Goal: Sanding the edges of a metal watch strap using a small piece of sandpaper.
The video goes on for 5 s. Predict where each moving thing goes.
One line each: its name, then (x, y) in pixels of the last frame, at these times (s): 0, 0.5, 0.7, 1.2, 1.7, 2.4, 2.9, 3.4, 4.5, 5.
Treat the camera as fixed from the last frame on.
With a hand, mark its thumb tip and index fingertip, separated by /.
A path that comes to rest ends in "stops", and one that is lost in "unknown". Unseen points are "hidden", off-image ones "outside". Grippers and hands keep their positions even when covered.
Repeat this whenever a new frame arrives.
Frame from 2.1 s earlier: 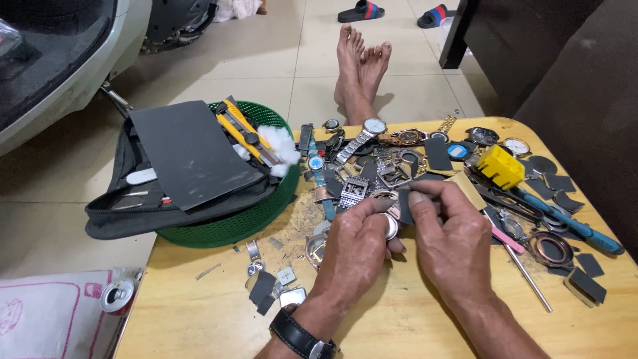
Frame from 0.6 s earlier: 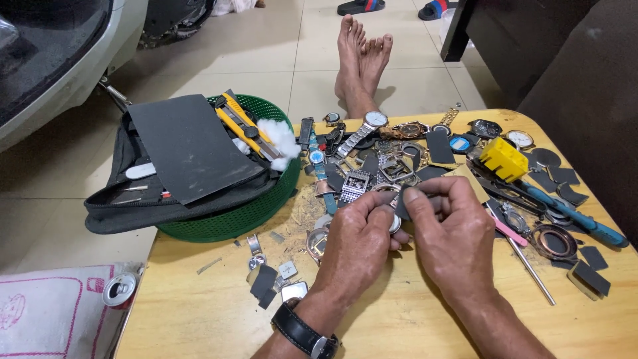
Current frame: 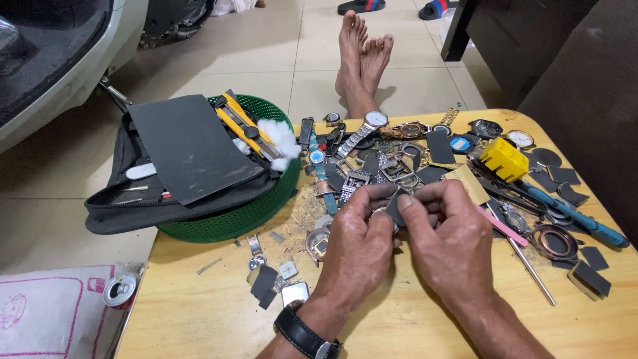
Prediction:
small dark piece of sandpaper: (397, 207) (395, 203) (400, 201) (403, 192) (394, 192) (400, 202) (397, 201) (403, 201) stops
left hand: (389, 217)/(399, 191) (375, 213)/(381, 184) (377, 217)/(384, 190) (383, 218)/(397, 202) (375, 212)/(381, 194) (378, 221)/(380, 183) (382, 215)/(379, 185) (389, 223)/(383, 181) (395, 216)/(405, 204) (392, 220)/(404, 207)
right hand: (408, 204)/(416, 201) (405, 202)/(410, 201) (416, 197)/(420, 196) (414, 184)/(418, 186) (405, 185)/(407, 185) (411, 201)/(411, 191) (408, 203)/(412, 186) (411, 199)/(411, 183) (405, 206)/(400, 189) (409, 198)/(411, 187)

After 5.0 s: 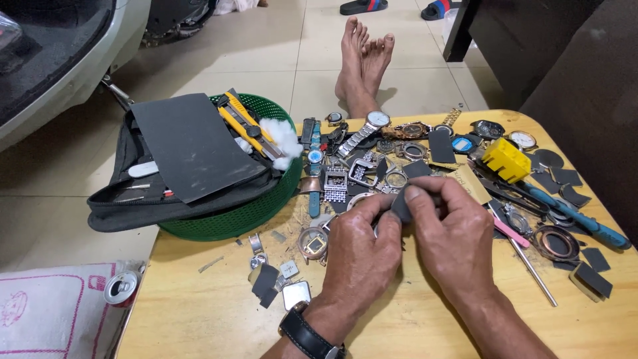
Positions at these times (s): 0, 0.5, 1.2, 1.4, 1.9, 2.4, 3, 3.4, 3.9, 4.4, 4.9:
silver metal watch with strap: (380, 223) (391, 219) (395, 206) (389, 213) (390, 212) (393, 211) (398, 206) (389, 215) (391, 211) (394, 208) (399, 204)
small dark piece of sandpaper: (402, 204) (402, 204) (412, 201) (405, 205) (402, 204) (405, 201) (412, 198) (404, 202) (403, 201) (406, 200) (417, 192)
right hand: (411, 197)/(413, 186) (411, 198)/(410, 187) (417, 196)/(410, 182) (412, 200)/(406, 185) (410, 201)/(410, 190) (412, 197)/(420, 190) (417, 193)/(423, 187) (413, 200)/(417, 188) (409, 199)/(417, 192) (414, 195)/(420, 190) (428, 188)/(435, 182)

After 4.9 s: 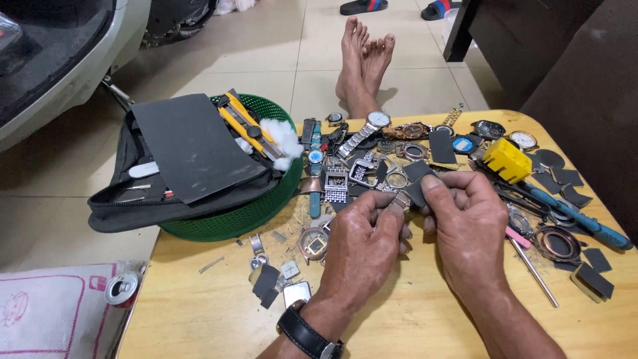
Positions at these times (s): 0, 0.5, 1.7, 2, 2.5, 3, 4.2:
silver metal watch with strap: (399, 204) (392, 213) (391, 206) (392, 204) (389, 211) (391, 212) (397, 227)
small dark piece of sandpaper: (417, 191) (400, 202) (402, 201) (404, 203) (398, 204) (401, 201) (406, 205)
right hand: (428, 187)/(435, 181) (406, 200)/(412, 194) (408, 198)/(420, 180) (408, 198)/(418, 181) (402, 199)/(409, 187) (409, 195)/(424, 177) (411, 200)/(417, 185)

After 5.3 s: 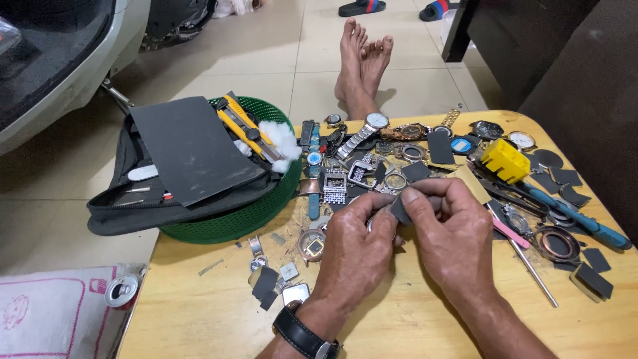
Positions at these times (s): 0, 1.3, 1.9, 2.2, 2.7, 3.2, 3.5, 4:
silver metal watch with strap: (383, 221) (384, 214) (386, 217) (392, 221) (394, 222) stops
left hand: (395, 216)/(404, 211) (395, 221)/(392, 180) (390, 221)/(388, 171) (393, 222)/(385, 170) (395, 224)/(388, 181) (395, 218)/(408, 211) stops
right hand: (408, 201)/(413, 192) (404, 203)/(408, 193) (408, 201)/(415, 191) (419, 196)/(430, 181) (420, 196)/(433, 177) (413, 200)/(416, 185) stops

